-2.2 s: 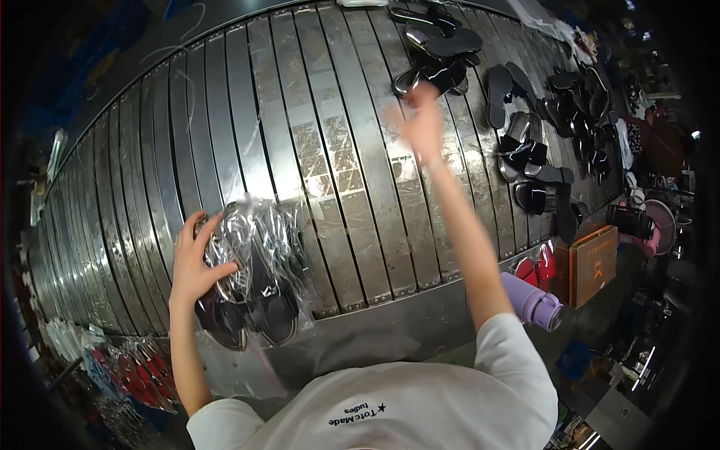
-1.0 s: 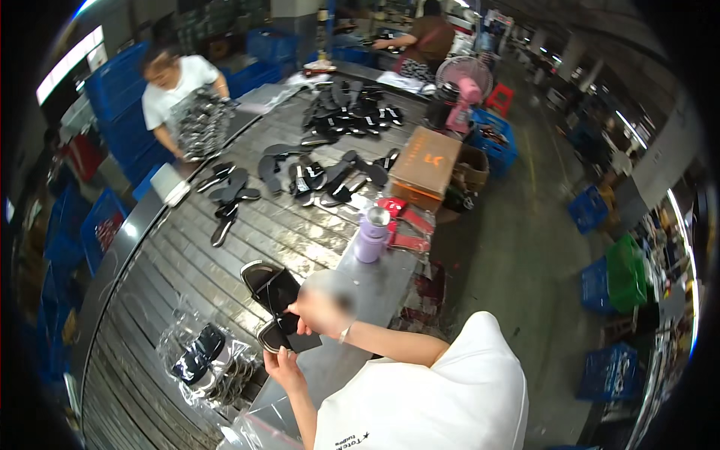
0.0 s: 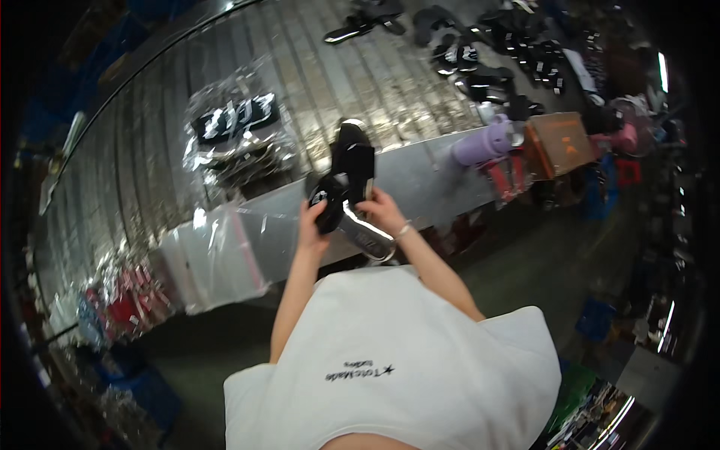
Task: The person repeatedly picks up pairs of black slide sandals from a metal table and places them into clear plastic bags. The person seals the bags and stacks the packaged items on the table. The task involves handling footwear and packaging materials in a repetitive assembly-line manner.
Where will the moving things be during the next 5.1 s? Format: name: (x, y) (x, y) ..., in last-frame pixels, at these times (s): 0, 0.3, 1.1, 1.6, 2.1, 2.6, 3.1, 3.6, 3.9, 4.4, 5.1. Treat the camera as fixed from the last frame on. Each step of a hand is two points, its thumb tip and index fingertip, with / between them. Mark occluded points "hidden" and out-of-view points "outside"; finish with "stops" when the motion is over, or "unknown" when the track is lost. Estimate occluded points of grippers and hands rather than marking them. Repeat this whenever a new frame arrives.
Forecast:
black slide sandal: (347, 218) (313, 226) (310, 264) (283, 279) (239, 258) (278, 179) (358, 183) (347, 165) (353, 153) (349, 155) (347, 164)
black slide sandal: (353, 163) (332, 179) (308, 241) (274, 250) (238, 226) (314, 135) (385, 172) (382, 154) (385, 145) (386, 149) (381, 154)
clear plastic bag: (216, 256) (216, 256) (222, 262) (217, 266) (242, 241) (285, 157) (373, 183) (369, 169) (371, 158) (375, 171) (365, 169)
left hand: (324, 204)/(320, 191) (302, 222)/(285, 196) (260, 249)/(256, 245) (238, 256)/(237, 249) (289, 264)/(275, 248) (297, 230)/(276, 215) (337, 220)/(346, 226) (353, 198)/(361, 195) (363, 195)/(358, 194) (351, 220)/(353, 222) (334, 200)/(336, 201)
right hand: (357, 204)/(353, 193) (371, 181)/(370, 174) (328, 255)/(339, 232) (295, 259)/(300, 239) (274, 249)/(266, 232) (316, 181)/(329, 171) (374, 180)/(377, 187) (380, 176)/(397, 171) (393, 183)/(406, 156) (357, 234)/(362, 225) (413, 188)/(408, 188)

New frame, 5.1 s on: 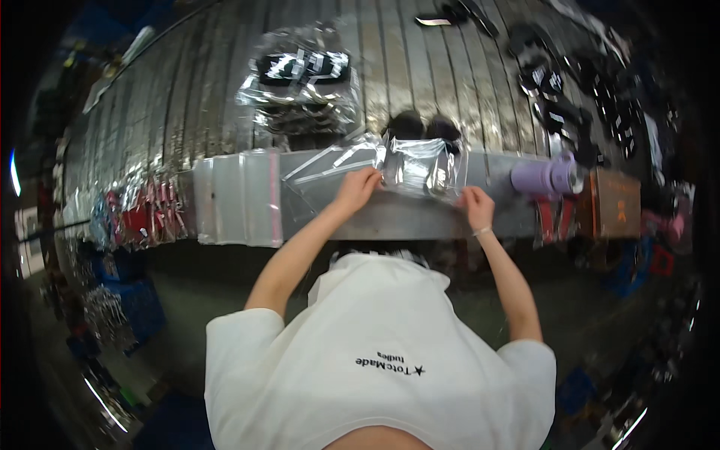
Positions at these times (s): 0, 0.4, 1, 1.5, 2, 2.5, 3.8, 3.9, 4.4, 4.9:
black slide sandal: (405, 148) (394, 62) (257, 68) (260, 58) (260, 58) hidden hidden hidden hidden hidden
black slide sandal: (442, 151) (457, 56) (300, 52) (299, 50) (299, 50) hidden hidden hidden hidden hidden
clear plastic bag: (422, 160) (419, 54) (282, 70) (290, 76) stops
black slide sandal: hidden hidden hidden (536, 75) (521, 54) (384, 153) (297, 198) (309, 198) (295, 230) (360, 208)
black slide sandal: hidden hidden hidden (554, 82) (547, 68) (441, 156) (308, 170) (316, 175) (302, 203) (388, 184)
clear plastic bag: (328, 174) (328, 174) (328, 174) (328, 174) (334, 166) (239, 191) (242, 200) (249, 197) (245, 198) (301, 145)
left hand: (381, 179)/(382, 180) (360, 98)/(371, 97) (256, 73)/(249, 85) (210, 126)/(211, 126) (308, 183)/(305, 185) (212, 209)/(223, 201) (271, 185)/(269, 179) (271, 186)/(268, 180) (283, 200)/(283, 196) (346, 172)/(349, 168)
right hand: (462, 196)/(457, 194) (468, 96)/(460, 92) (302, 79)/(323, 78) (529, 88)/(542, 101) (547, 68)/(548, 73) (447, 143)/(440, 117) (330, 203)/(340, 178) (334, 200)/(345, 175) (317, 223)/(321, 195) (396, 214)/(404, 188)

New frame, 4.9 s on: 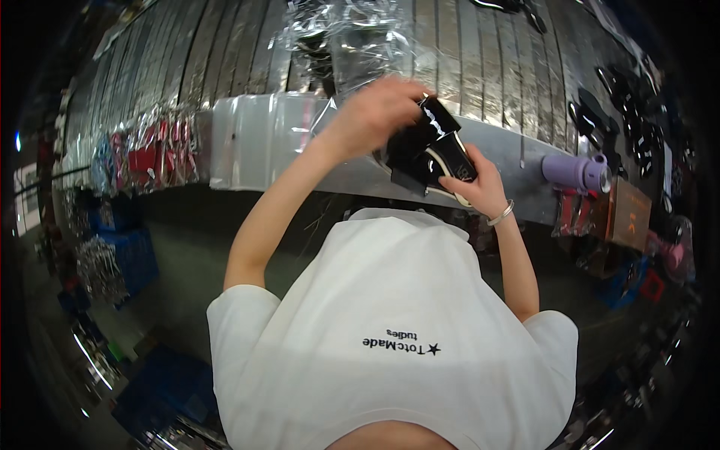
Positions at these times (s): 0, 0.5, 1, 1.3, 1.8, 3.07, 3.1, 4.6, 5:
black slide sandal: (412, 163) (506, 154) (490, 103) (448, 85) (425, 94) (422, 97) (422, 97) outside (377, 2)
black slide sandal: (441, 144) (538, 156) (523, 91) (499, 87) (467, 101) (464, 105) (464, 105) outside (315, 14)
clear plastic bag: (371, 84) (542, 139) (509, 78) (465, 83) (442, 108) (435, 126) (434, 128) outside (348, 9)
left hand: (410, 122)/(416, 118) (486, 170)/(499, 162) (468, 99)/(470, 99) (441, 160)/(448, 154) (433, 143)/(429, 137) (383, 146)/(386, 149) (379, 146)/(382, 149) outside outside
right hand: (446, 176)/(455, 151) (507, 186)/(521, 184) (506, 118)/(509, 118) (474, 105)/(476, 104) (446, 131)/(460, 115) (414, 189)/(421, 188) (436, 212)/(441, 209) outside (549, 66)/(565, 82)

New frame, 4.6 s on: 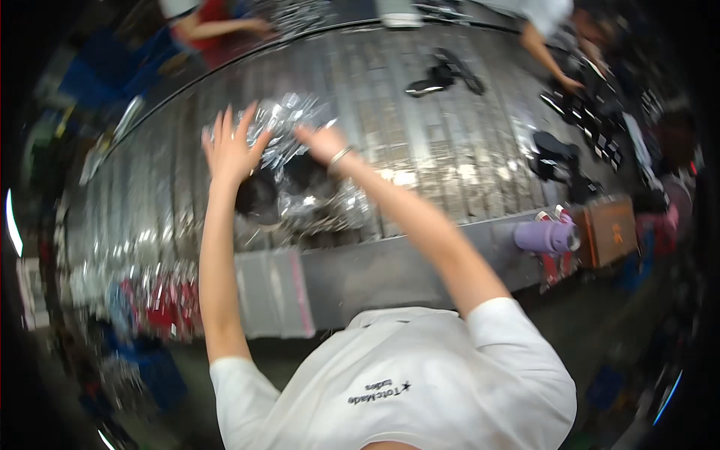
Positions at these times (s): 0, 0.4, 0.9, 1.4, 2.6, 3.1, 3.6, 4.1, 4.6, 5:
black slide sandal: (302, 163) (320, 170) stops
black slide sandal: (259, 182) (271, 192) stops
clear plastic bag: (283, 155) (297, 176) stops
black slide sandal: (554, 171) (554, 171) (494, 154) (419, 215) (294, 336) (261, 311) (390, 273) (400, 252) stops
black slide sandal: (554, 147) (554, 147) (519, 157) (427, 191) (292, 317) (284, 294) (431, 261) (440, 247) stops
clear plastic bag: (272, 292) (272, 292) (272, 292) (272, 292) (260, 298) (295, 252) (417, 265) (426, 251) (418, 254) (413, 254)
left hand: (266, 139)/(252, 111) (272, 161)/(264, 139) (274, 154)/(268, 134) (413, 214)/(395, 196) (263, 304)/(262, 300) (321, 317)/(301, 304) (404, 298)/(404, 284) (391, 288)/(396, 292) (378, 292)/(381, 294) (364, 298)/(366, 290)
right hand: (293, 132)/(311, 145) (492, 132)/(510, 140) (497, 148)/(501, 156) (465, 219)/(475, 193) (323, 310)/(334, 293) (316, 286)/(327, 282) (422, 278)/(445, 259) (396, 301)/(401, 293) (384, 306)/(389, 301) (482, 333)/(479, 323)

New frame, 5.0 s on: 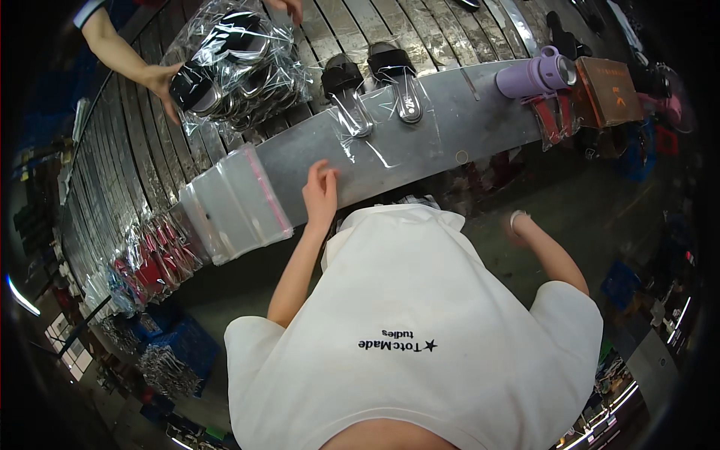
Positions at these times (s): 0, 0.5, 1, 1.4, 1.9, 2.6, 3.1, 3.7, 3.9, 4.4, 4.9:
black slide sandal: (345, 93) (362, 135) (336, 104) (245, 73) (212, 80) (212, 90) stops
black slide sandal: (396, 79) (407, 122) (382, 97) (301, 46) (245, 63) stops
clear plastic bag: (380, 110) (367, 133) (350, 113) (279, 68) (232, 82) (226, 80) stops
black slide sandal: hidden hidden hidden outside outside outside (224, 176) (267, 201) (249, 221) (227, 132) (340, 137)
black slide sandal: hidden hidden hidden hidden hidden hidden (304, 104) (283, 166) (263, 185) (270, 66) (375, 113)
clear plastic bag: hidden hidden hidden (234, 206) (234, 206) (234, 206) (234, 206) (237, 206) (230, 210) (268, 91) (366, 137)
left hand: (332, 172)/(333, 163) (315, 161)/(320, 169) (321, 140)/(323, 147) (262, 102)/(259, 116) (218, 99)/(203, 102) (382, 28)/(366, 17) (259, 152)/(249, 145) (233, 201)/(232, 201) (232, 207)/(231, 201) (332, 179)/(320, 161) (322, 163)/(330, 168)
right hand: (484, 204)/(479, 193) (404, 132)/(404, 139) (378, 132)/(392, 139) (316, 74)/(323, 72) outside (440, 40)/(438, 29) (314, 141)/(318, 137) (296, 183)/(311, 162) (277, 198)/(290, 184) (278, 101)/(292, 105) (365, 126)/(367, 131)

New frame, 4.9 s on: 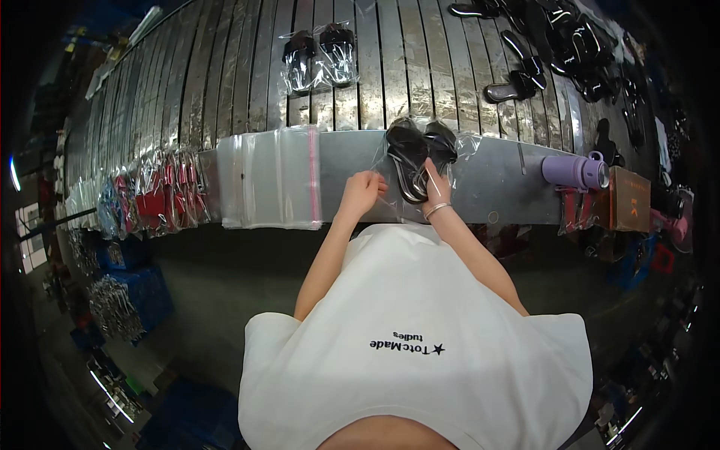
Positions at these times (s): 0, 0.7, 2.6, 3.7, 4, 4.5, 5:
black slide sandal: (407, 160) (406, 152) (380, 122) (342, 48) (338, 56) stops
black slide sandal: (439, 152) (438, 160) (420, 120) (301, 56) (305, 69) stops
clear plastic bag: (423, 169) (415, 168) (405, 144) (322, 48) (322, 51) (321, 61) (321, 61)
black slide sandal: (510, 89) (510, 89) (510, 89) (510, 89) (507, 95) (472, 81) (343, 123)
black slide sandal: (523, 58) (523, 58) (523, 58) (523, 58) (523, 58) (419, 103) (344, 139)
left hand: (378, 175)/(381, 183) (377, 196)/(387, 205) (358, 186)/(367, 173) (331, 67)/(316, 52) (330, 66)/(313, 52) (409, 95)/(377, 55) (301, 148)/(308, 141)
right hand: (426, 160)/(424, 164) (425, 160)/(424, 171) (478, 214)/(469, 204) (352, 48)/(371, 46) (500, 90)/(528, 117) (465, 116)/(480, 96) (350, 164)/(358, 152)

